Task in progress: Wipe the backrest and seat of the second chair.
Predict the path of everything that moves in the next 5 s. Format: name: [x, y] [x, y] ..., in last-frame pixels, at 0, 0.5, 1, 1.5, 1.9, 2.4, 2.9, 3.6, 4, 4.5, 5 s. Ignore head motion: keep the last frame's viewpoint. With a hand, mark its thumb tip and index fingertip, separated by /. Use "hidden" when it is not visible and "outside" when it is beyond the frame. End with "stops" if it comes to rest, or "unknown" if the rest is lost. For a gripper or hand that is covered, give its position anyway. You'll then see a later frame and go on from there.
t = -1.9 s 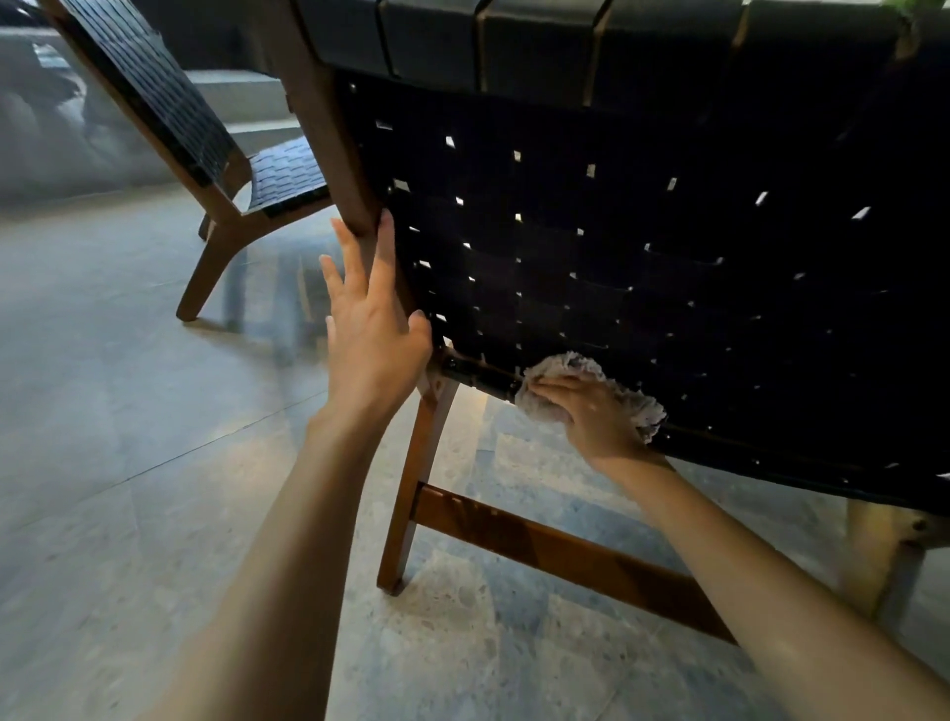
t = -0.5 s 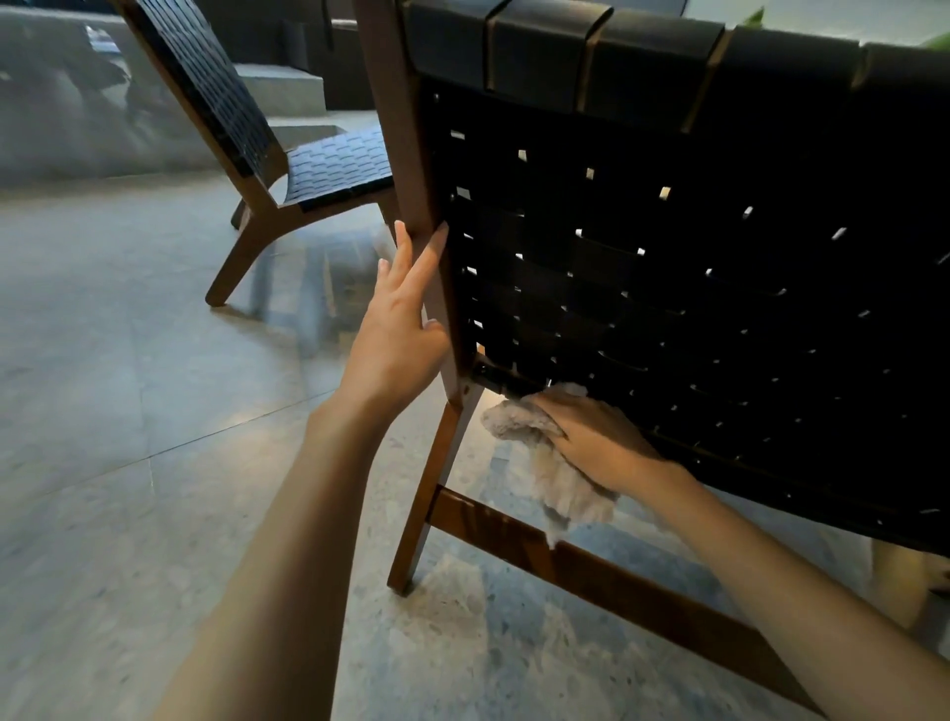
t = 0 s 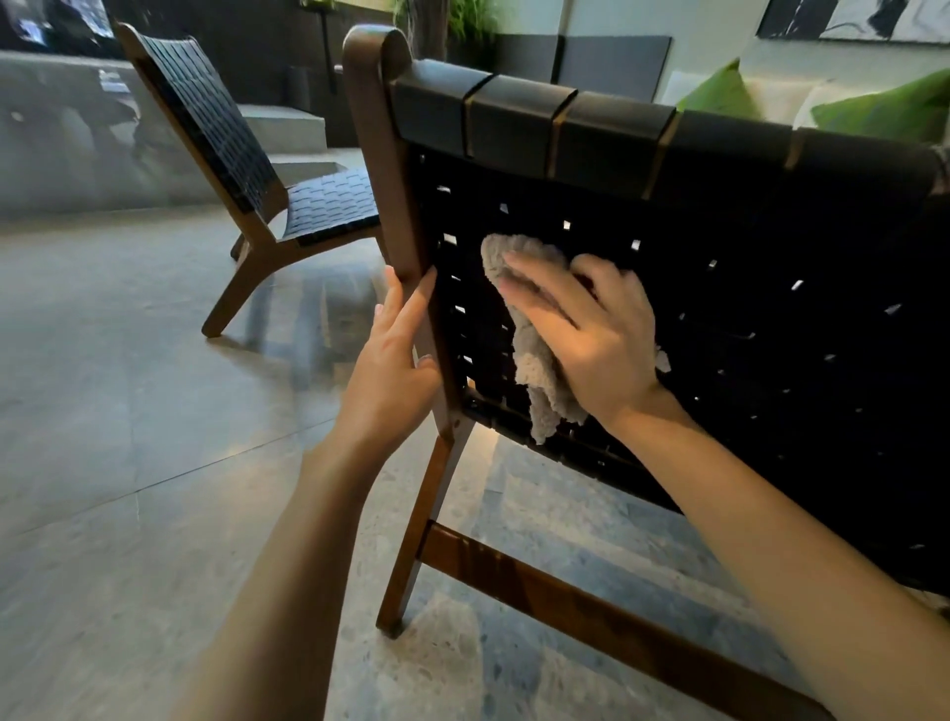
gray cleaning cloth: [540, 330] [532, 319] [503, 415] [522, 265] [517, 264] [506, 407] [488, 347] [419, 240] [465, 414] [479, 409] [569, 508]
left hand: [426, 354]/[428, 256] [429, 355]/[434, 256] [425, 357]/[429, 260] [391, 348]/[410, 232] [406, 342]/[394, 230] [401, 331]/[378, 226] [392, 319]/[384, 228] [325, 250]/[377, 249] [367, 294]/[399, 274] [461, 417]/[450, 374] [516, 492]/[528, 432]
right hand: [534, 284]/[513, 258] [532, 338]/[505, 306] [512, 457]/[470, 404] [520, 288]/[484, 239] [524, 288]/[473, 246] [495, 420]/[481, 412] [485, 367]/[530, 288] [387, 273]/[430, 202] [459, 443]/[457, 391] [475, 448]/[465, 389] [587, 527]/[568, 478]

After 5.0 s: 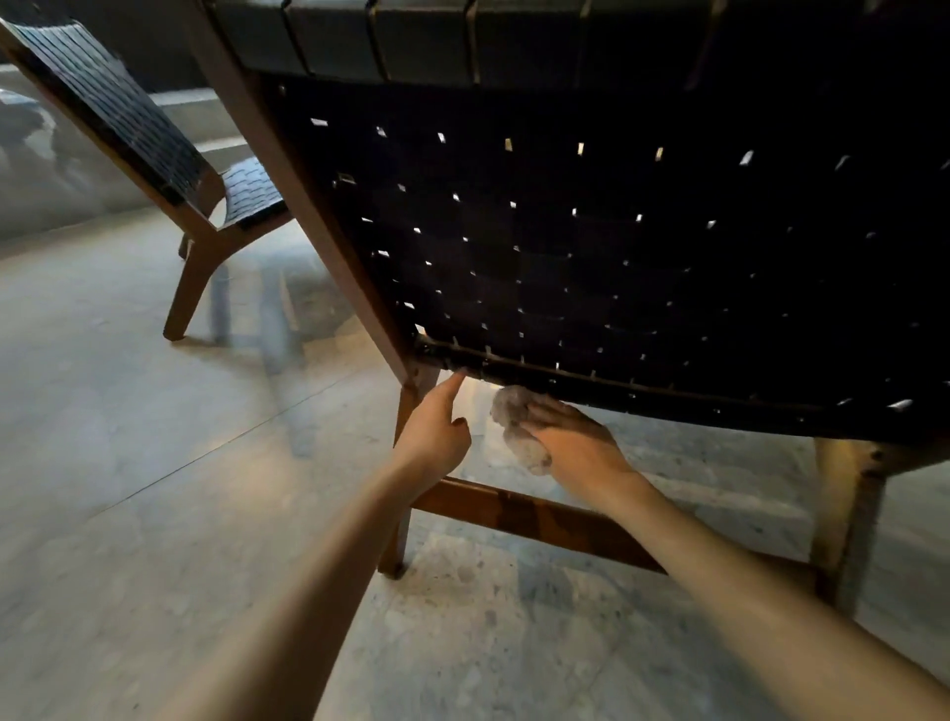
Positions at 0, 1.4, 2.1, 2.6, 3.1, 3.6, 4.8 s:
gray cleaning cloth: [520, 427] [584, 480] [506, 396] [452, 379] [470, 375] [577, 402] [896, 471]
left hand: [459, 418]/[463, 361] [547, 412]/[567, 411] [473, 368]/[453, 341] [430, 375]/[427, 335] [446, 384]/[443, 349] [540, 407]/[545, 373] [845, 426]/[861, 414]
right hand: [538, 440]/[515, 400] [616, 441]/[635, 424] [537, 381]/[538, 366] [471, 360]/[469, 352] [489, 361]/[483, 358] [608, 388]/[599, 384] outside/[946, 459]

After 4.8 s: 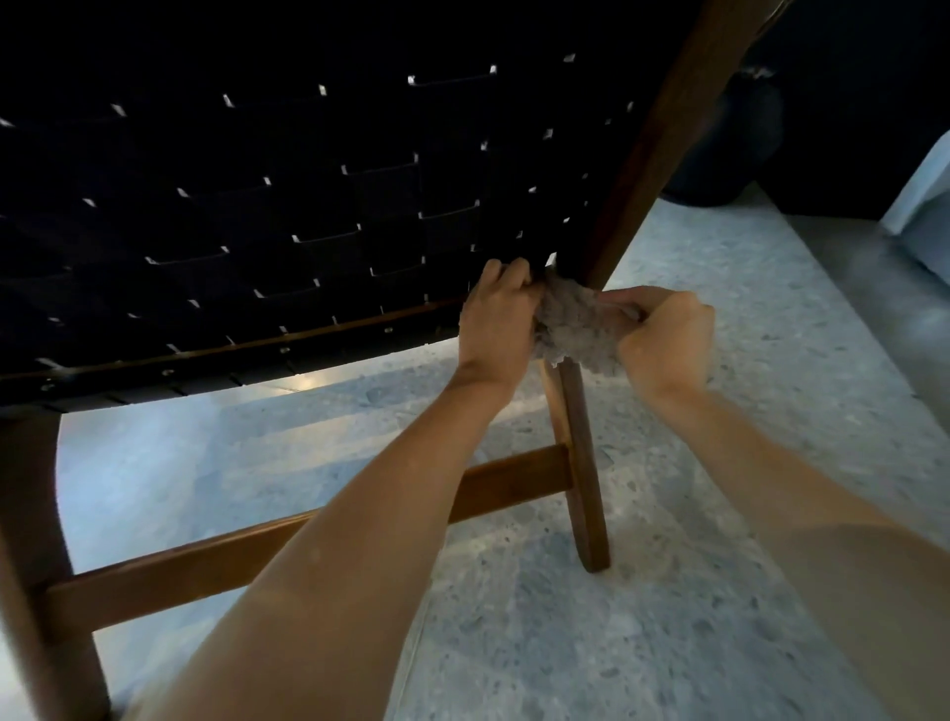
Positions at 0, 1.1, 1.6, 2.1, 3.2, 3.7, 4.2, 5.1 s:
gray cleaning cloth: [573, 324] outside [614, 263] [587, 405] [520, 463] [566, 428] [571, 371] [553, 464]
left hand: [520, 296]/[533, 280] outside [580, 271]/[581, 242] [565, 414]/[564, 344] [523, 435]/[527, 399] [525, 370]/[522, 368] [528, 331]/[522, 318] [588, 483]/[576, 445]
right hand: [626, 310]/[602, 295] outside [661, 232]/[661, 214] [641, 363]/[629, 355] [588, 450]/[580, 446] [643, 381]/[647, 384] [620, 328]/[618, 326] [601, 484]/[585, 479]

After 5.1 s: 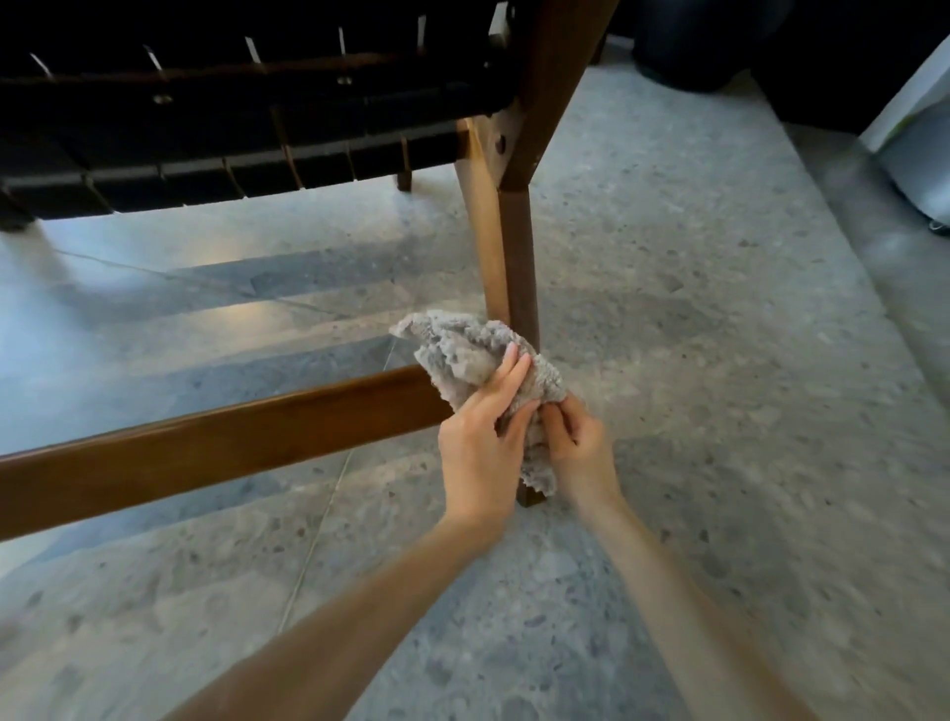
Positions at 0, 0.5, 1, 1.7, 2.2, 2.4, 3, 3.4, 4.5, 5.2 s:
gray cleaning cloth: [487, 375] [517, 464] [518, 441] [534, 471] [544, 174] [541, 183] outside hidden [570, 115] [513, 327]
left hand: [531, 401]/[519, 349] [531, 483]/[500, 427] [517, 420]/[527, 414] [533, 444]/[524, 485] [527, 126]/[516, 84] [518, 142]/[496, 119] unknown
right hand: [547, 402]/[527, 395] [546, 469]/[530, 451] [537, 391]/[544, 355] [556, 422]/[549, 393] [574, 137]/[589, 81] [565, 128]/[543, 102] unknown

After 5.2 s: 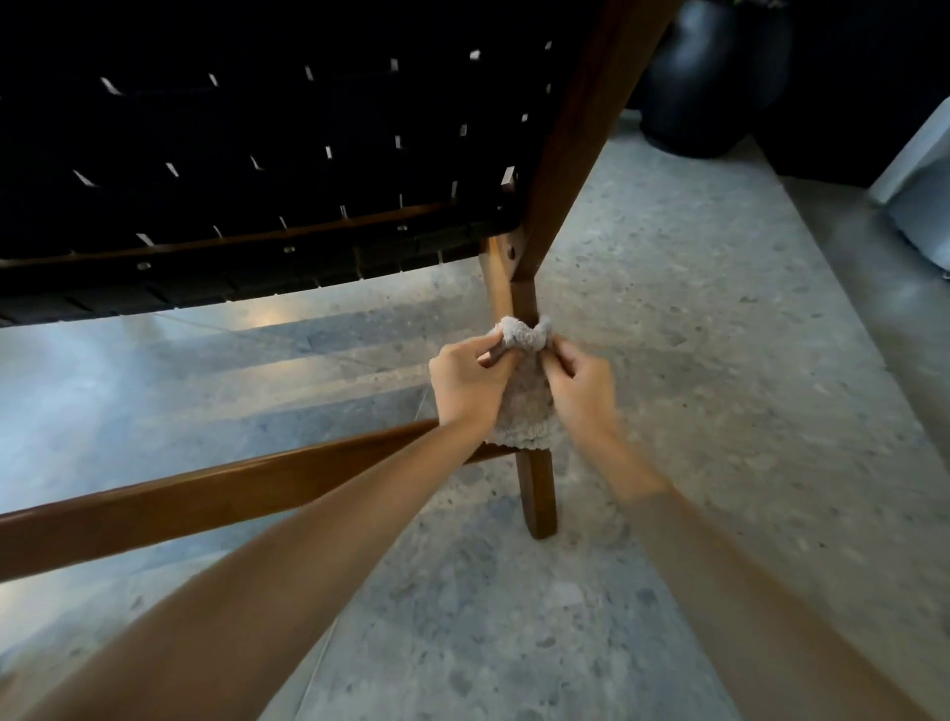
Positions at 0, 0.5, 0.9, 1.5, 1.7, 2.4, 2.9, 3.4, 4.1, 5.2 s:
gray cleaning cloth: [522, 387] [498, 412] [412, 434] [433, 468] [444, 496] [451, 445] [341, 474] [446, 444] [318, 473] outside
left hand: [517, 349]/[498, 327] [498, 380]/[493, 341] [400, 452]/[394, 437] [408, 443]/[380, 501] [402, 463]/[382, 459] [436, 467]/[417, 417] [323, 497]/[287, 435] [430, 458]/[411, 427] [301, 476]/[279, 445] outside
right hand: [541, 351]/[528, 347] [538, 395]/[541, 356] [424, 400]/[396, 382] [455, 445]/[443, 409] [455, 459]/[444, 406] [458, 478]/[461, 409] [358, 504]/[339, 421] [456, 457]/[461, 407] [341, 485]/[337, 437] [24, 564]/outside

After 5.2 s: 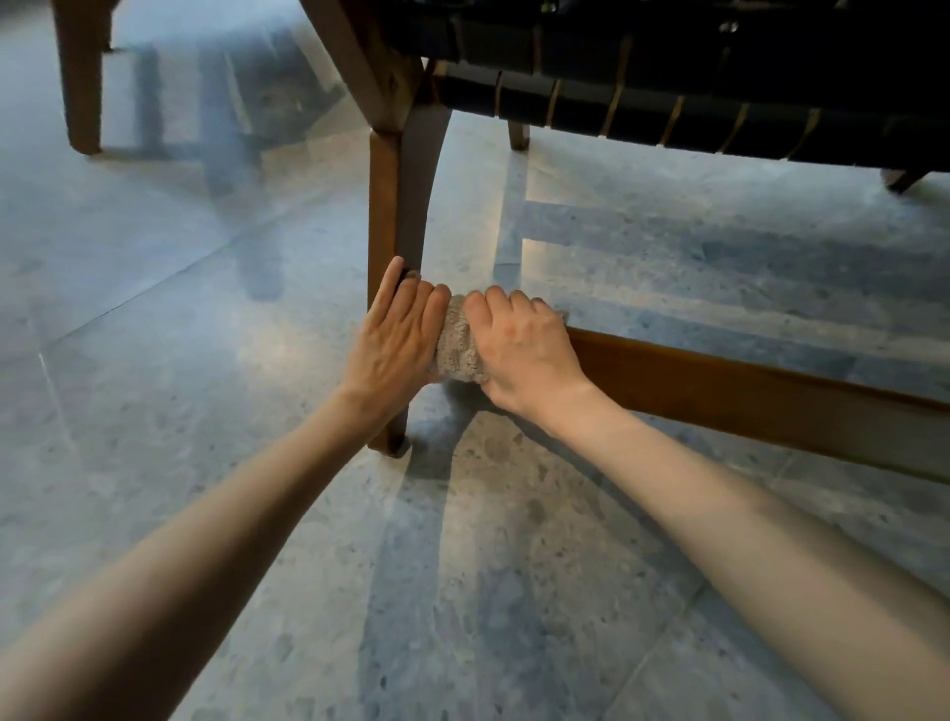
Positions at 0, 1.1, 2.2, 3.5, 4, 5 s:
gray cleaning cloth: [459, 339] outside [594, 384] [394, 218] [399, 208] [387, 298]
left hand: [452, 327]/[425, 292] outside [509, 367]/[545, 326] [284, 142]/[298, 133] [373, 152]/[374, 152] [374, 276]/[383, 252]
right hand: [481, 364]/[476, 301] outside [624, 402]/[594, 356] [456, 145]/[465, 143] [405, 154]/[414, 134] [392, 290]/[390, 246]

